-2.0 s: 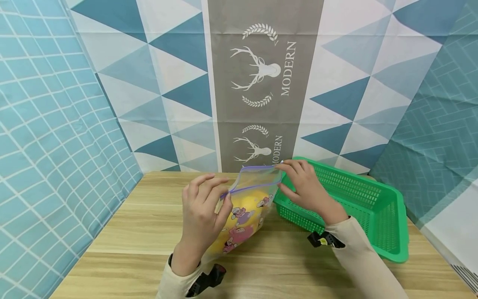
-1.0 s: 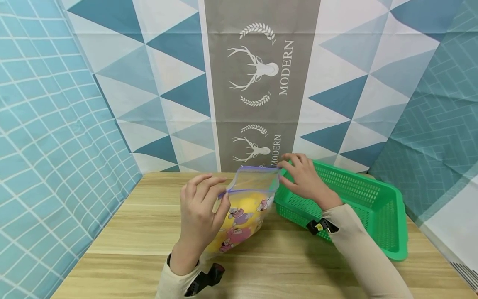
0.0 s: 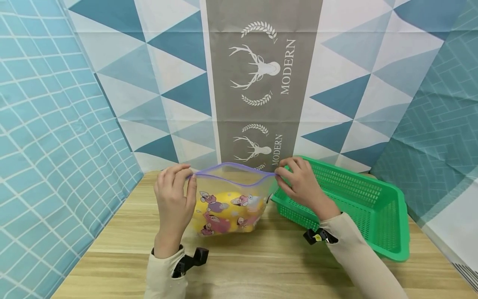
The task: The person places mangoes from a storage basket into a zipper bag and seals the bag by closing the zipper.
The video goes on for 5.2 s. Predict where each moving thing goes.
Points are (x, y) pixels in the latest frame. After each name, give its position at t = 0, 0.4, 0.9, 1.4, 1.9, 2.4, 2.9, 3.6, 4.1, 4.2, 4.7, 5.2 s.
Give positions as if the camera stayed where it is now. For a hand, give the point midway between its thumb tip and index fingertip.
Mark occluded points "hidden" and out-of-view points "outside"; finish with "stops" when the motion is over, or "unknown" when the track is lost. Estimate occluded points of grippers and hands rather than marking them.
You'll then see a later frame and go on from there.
clear cartoon-print zipper bag of mangoes: (232, 202) (233, 204) (235, 208) stops
left hand: (188, 175) (181, 173) (180, 172) (177, 172) (176, 172) (176, 172) (176, 171) (178, 171) (194, 169) (201, 170) (239, 180) (266, 185)
right hand: (272, 177) (274, 179) (279, 183) (277, 182) (283, 183) (284, 181) (285, 181) (285, 182) stops

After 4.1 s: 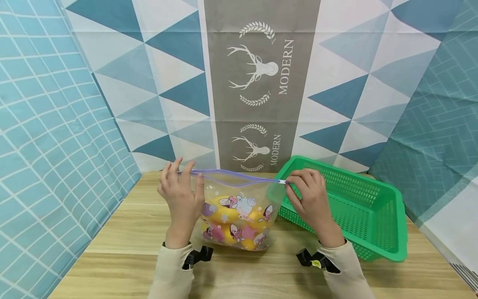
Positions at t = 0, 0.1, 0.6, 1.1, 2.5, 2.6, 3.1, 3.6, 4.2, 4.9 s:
left hand: (192, 169) (199, 170) (236, 180) (263, 185) (276, 187) (276, 187) (275, 187) (274, 186) (267, 183) (260, 181)

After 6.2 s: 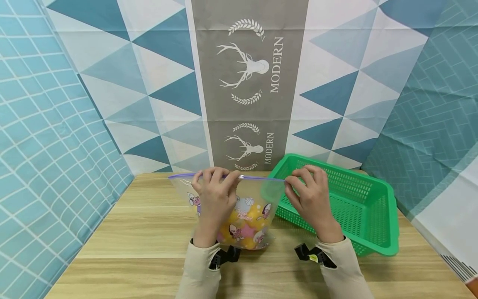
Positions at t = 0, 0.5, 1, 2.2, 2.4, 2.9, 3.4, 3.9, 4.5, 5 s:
left hand: (236, 177) (227, 176) (218, 174) (200, 173) (196, 173) (186, 173) (179, 173) stops

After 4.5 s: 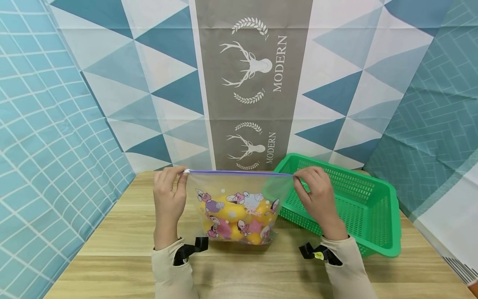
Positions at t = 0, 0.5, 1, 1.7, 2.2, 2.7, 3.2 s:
left hand: (181, 172) (180, 173) (182, 172) (184, 174) (185, 171) (188, 176) (192, 179)

